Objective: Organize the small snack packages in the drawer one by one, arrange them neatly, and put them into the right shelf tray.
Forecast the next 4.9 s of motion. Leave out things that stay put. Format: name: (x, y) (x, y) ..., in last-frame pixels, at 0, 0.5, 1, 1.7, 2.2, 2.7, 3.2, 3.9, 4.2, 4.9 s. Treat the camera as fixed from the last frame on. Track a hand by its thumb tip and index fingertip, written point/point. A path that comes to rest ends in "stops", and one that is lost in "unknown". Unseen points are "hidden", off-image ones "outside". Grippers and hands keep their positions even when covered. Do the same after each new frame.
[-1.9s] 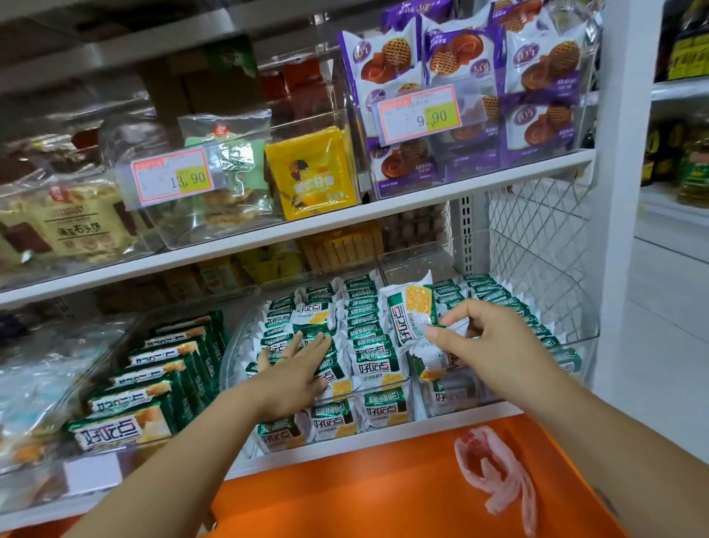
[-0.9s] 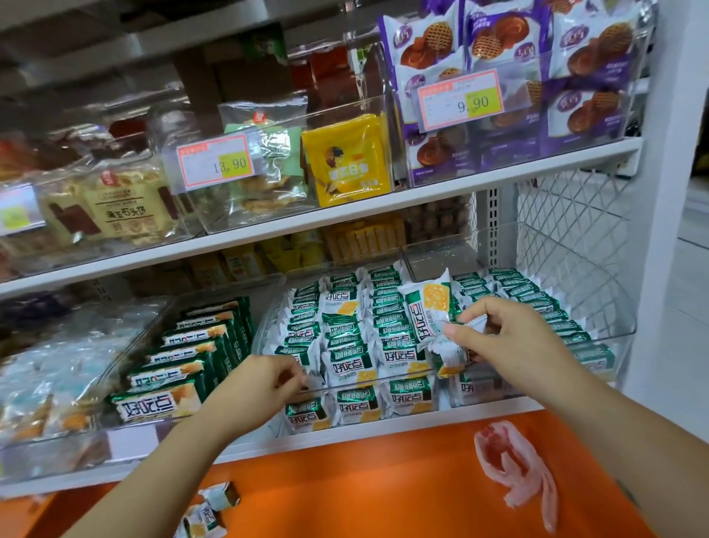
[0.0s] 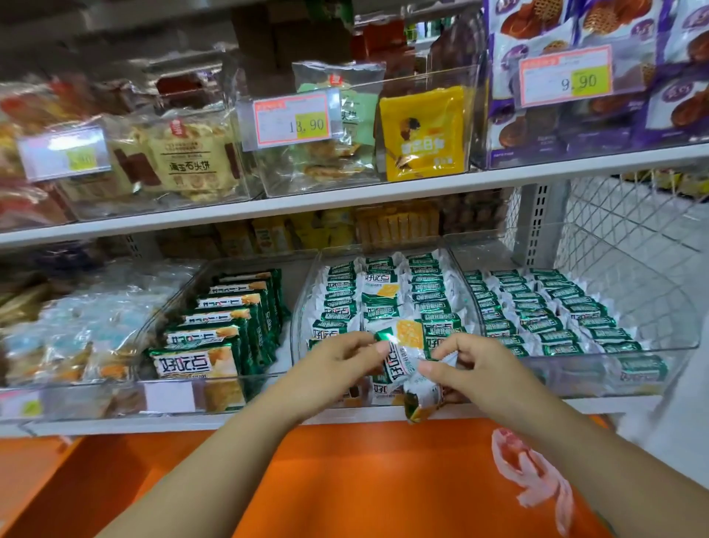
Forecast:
green and white snack packet: (401, 348) (405, 318) (397, 348) (393, 342) hidden hidden hidden hidden hidden hidden
green and white snack packet: (425, 394) (515, 310) (545, 307) (533, 310) (464, 360) (403, 321) (381, 351) (383, 356) (383, 356) hidden
green and white snack packet: (380, 286) (380, 286) (380, 286) (380, 286) (380, 286) (380, 286) (380, 286) (376, 281) (363, 284) (328, 338)
left hand: (388, 344)/(389, 341) (413, 327)/(400, 299) (440, 343)/(449, 313) (449, 359)/(447, 348) (477, 380)/(473, 334) (338, 349)/(349, 335) (329, 352)/(326, 326) (333, 340)/(328, 324) (329, 352)/(324, 330) (322, 338)/(314, 329)
right hand: (413, 361)/(426, 364) (532, 281)/(530, 294) (557, 273)/(556, 287) (546, 278)/(538, 287) (469, 325)/(464, 330) (406, 326)/(408, 298) (387, 347)/(371, 340) (370, 299)/(372, 263) (362, 287)/(361, 267) (333, 345)/(324, 324)

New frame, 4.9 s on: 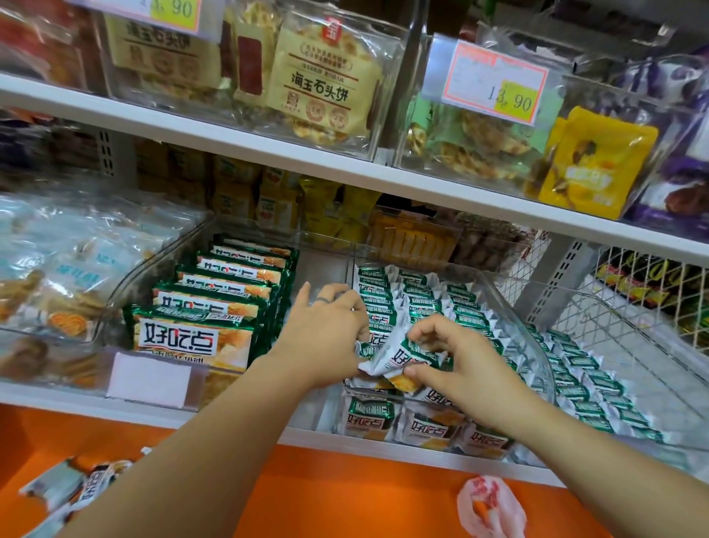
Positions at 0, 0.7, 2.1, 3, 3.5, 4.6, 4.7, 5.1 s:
green and white snack packet: (401, 359) (382, 374) hidden hidden hidden hidden hidden hidden
left hand: (368, 352)/(363, 339) (383, 335)/(383, 330) (423, 336)/(418, 296) (208, 517)/(225, 508) outside outside outside outside
right hand: (398, 368)/(404, 342) (377, 377)/(370, 347) (449, 383)/(433, 335) (301, 496)/(294, 490) outside outside outside outside

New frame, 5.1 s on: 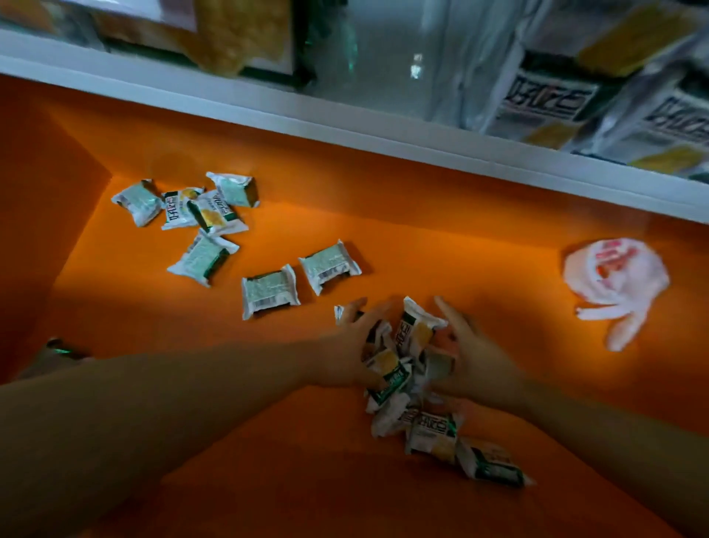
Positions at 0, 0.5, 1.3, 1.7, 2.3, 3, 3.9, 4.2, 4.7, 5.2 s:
bunch of green and white snack packets: (388, 372) (453, 405) (453, 348) (457, 350) (448, 344) (434, 340) (420, 313) (423, 308) (448, 301) (459, 296)
bunch of green and white snack packets: (432, 372) (441, 385) (444, 387) (439, 386) (441, 420) (436, 428) (425, 340) (428, 336) (455, 329) (460, 318)
green and white snack packet: (433, 436) (445, 445) (422, 423) (415, 427) (396, 421) stops
green and white snack packet: (329, 266) (329, 266) (329, 266) (329, 266) (329, 266) (329, 266) (316, 252) stops
green and white snack packet: (418, 329) (429, 316) stops
left hand: (387, 383)/(398, 293) (403, 420)/(401, 343) (392, 370)/(399, 309) (402, 378)/(411, 328) (392, 373)/(398, 329) (380, 369)/(382, 321) (373, 344)/(382, 308) (372, 342)/(382, 303) (392, 345)/(396, 304) (402, 338)/(406, 293)
right hand: (419, 385)/(432, 288) (498, 486)/(463, 380) (441, 419)/(433, 344) (437, 424)/(429, 348) (447, 434)/(422, 355) (445, 432)/(431, 412) (423, 352)/(433, 334) (428, 352)/(438, 335) (453, 345)/(467, 332) (452, 334)/(468, 326)

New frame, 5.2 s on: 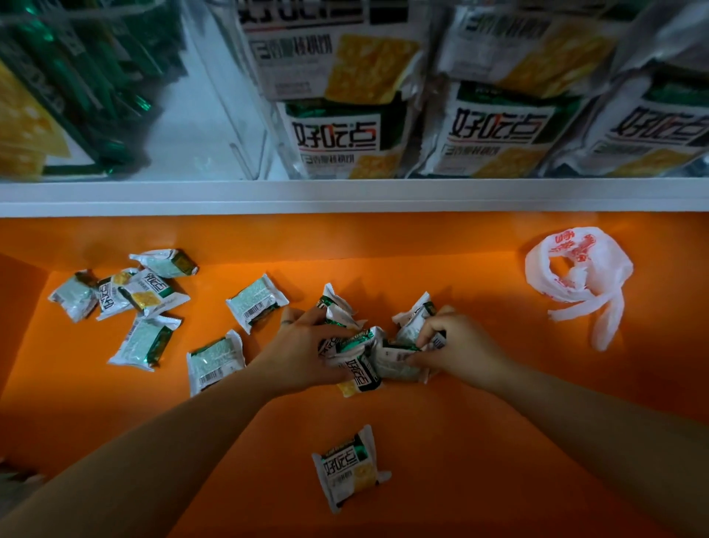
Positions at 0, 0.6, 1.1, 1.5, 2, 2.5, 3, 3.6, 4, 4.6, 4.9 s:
bunch of green and white snack packets: (349, 346) (365, 347) (412, 356) hidden hidden outside outside hidden hidden hidden hidden
bunch of green and white snack packets: (410, 342) (425, 333) (515, 332) hidden hidden outside outside hidden hidden hidden hidden
left hand: (354, 375)/(355, 324) (362, 374)/(368, 323) (411, 392)/(429, 326) unknown
right hand: (406, 361)/(419, 350) (421, 358)/(439, 346) (499, 374)/(532, 359) unknown

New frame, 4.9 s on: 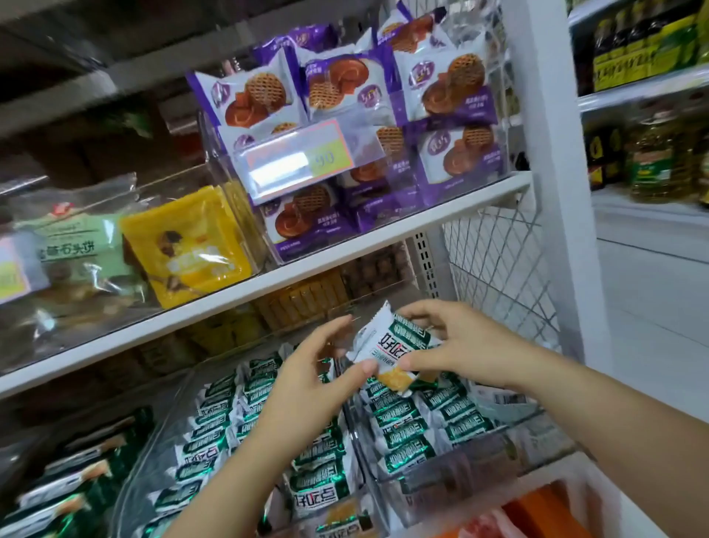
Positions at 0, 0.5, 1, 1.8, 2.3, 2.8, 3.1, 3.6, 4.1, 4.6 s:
green and white snack packet: (401, 357) (369, 324) (350, 332) (351, 325) stops
green and white snack packet: (390, 346) (365, 328) (357, 348) (349, 335) stops
green and white snack packet: (414, 367) (414, 367) (414, 367) (362, 353) (347, 360) (347, 360) hidden hidden hidden hidden
green and white snack packet: (504, 402) (504, 402) (504, 402) (504, 402) (504, 402) (438, 361) (365, 374) (344, 335) (361, 364) (356, 365)
pair of green and white snack packets: hidden hidden hidden hidden hidden hidden hidden hidden (487, 359) (485, 379)
left hand: (378, 362)/(360, 318) (337, 359)/(345, 348) (336, 360)/(341, 348) (335, 360)/(341, 347) (332, 360)/(339, 345) (330, 360)/(339, 349) (357, 361)/(366, 323) (346, 348)/(323, 314) (342, 364)/(332, 334) (342, 366)/(333, 334)
right hand: (394, 364)/(386, 315) (368, 334)/(364, 302) (351, 341)/(349, 335) (368, 362)/(359, 336) (439, 377)/(428, 348) (456, 358)/(422, 344) (405, 358)/(362, 351) (356, 348)/(374, 319) (373, 363)/(357, 345) (512, 382)/(511, 347)

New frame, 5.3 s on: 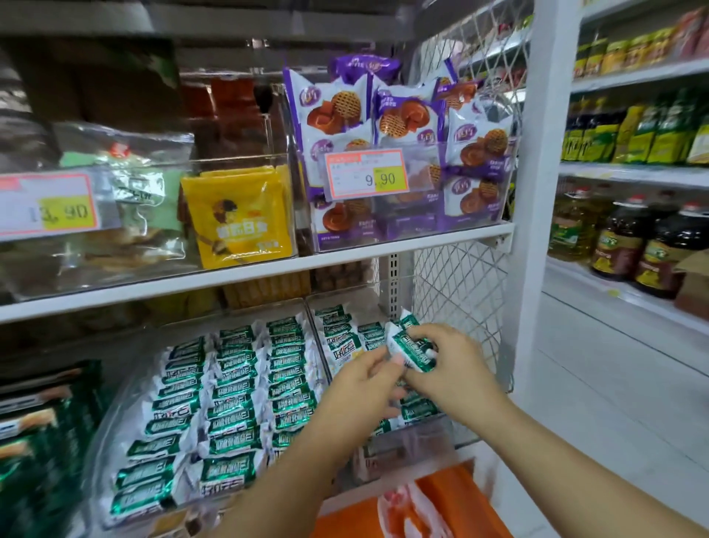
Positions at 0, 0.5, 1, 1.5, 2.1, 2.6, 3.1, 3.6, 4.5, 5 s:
pair of green and white snack packets: (410, 344) (395, 395) (423, 466) (396, 436) (442, 450) (395, 361) (370, 362) (368, 363) hidden hidden
left hand: (400, 353)/(401, 341) (390, 383)/(350, 358) (387, 414)/(364, 442) (345, 392)/(346, 376) (438, 441)/(386, 376) (380, 377)/(375, 326) (361, 372)/(362, 327) (359, 371)/(359, 327) outside outside
right hand: (401, 367)/(399, 326) (403, 374)/(407, 333) (456, 375)/(495, 353) (422, 441)/(408, 427) (434, 403)/(435, 397) (437, 415)/(428, 387) (435, 413)/(424, 385) (435, 409)/(424, 383) outside outside

